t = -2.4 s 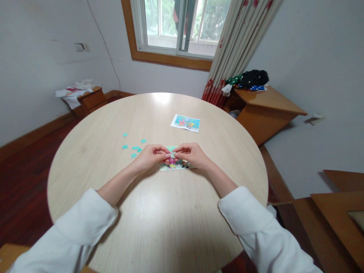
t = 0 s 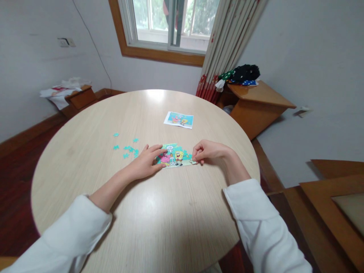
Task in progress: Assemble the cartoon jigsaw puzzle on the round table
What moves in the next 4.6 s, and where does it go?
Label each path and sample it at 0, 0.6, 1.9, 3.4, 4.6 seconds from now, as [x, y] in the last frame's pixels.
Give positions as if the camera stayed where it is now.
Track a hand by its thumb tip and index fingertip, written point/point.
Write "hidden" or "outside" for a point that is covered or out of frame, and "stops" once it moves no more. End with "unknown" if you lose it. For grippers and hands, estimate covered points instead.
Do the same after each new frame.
left hand: [164, 164]/[167, 151] [165, 164]/[168, 153] [163, 157]/[165, 153] [97, 132]/[97, 133] [102, 133]/[98, 133]
right hand: [193, 164]/[196, 162] [192, 164]/[196, 160] [188, 150]/[196, 149] [195, 133]/[201, 138] [190, 136]/[204, 139]

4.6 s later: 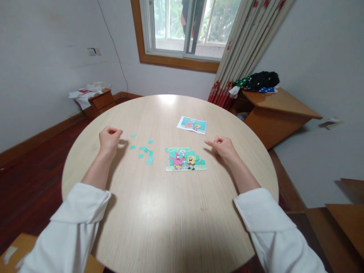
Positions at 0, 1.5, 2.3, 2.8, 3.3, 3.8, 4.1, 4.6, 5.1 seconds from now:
small turquoise jigsaw piece: [133, 136] [133, 136] [133, 136] [133, 137] [133, 137] [146, 134] [152, 135] [153, 136] [154, 136]
left hand: [121, 133]/[118, 133] [125, 134]/[126, 135] [134, 137]/[132, 135] [133, 137]/[134, 136] [129, 133]/[131, 136] [146, 133]/[145, 133] [153, 137]/[153, 133] [156, 137]/[155, 133] [157, 138]/[155, 134]

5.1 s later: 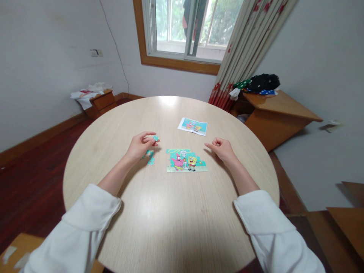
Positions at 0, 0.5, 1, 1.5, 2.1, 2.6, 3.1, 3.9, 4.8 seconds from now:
small turquoise jigsaw piece: [156, 138] [156, 139] [156, 139] [153, 142] [154, 143] [156, 146] [160, 147] stops
left hand: [159, 139]/[156, 136] [160, 140]/[154, 138] [159, 140]/[154, 138] [154, 142]/[155, 139] [155, 142]/[156, 140] [158, 146]/[158, 143] [158, 150]/[159, 144] [158, 149]/[161, 145] [158, 149]/[162, 146]

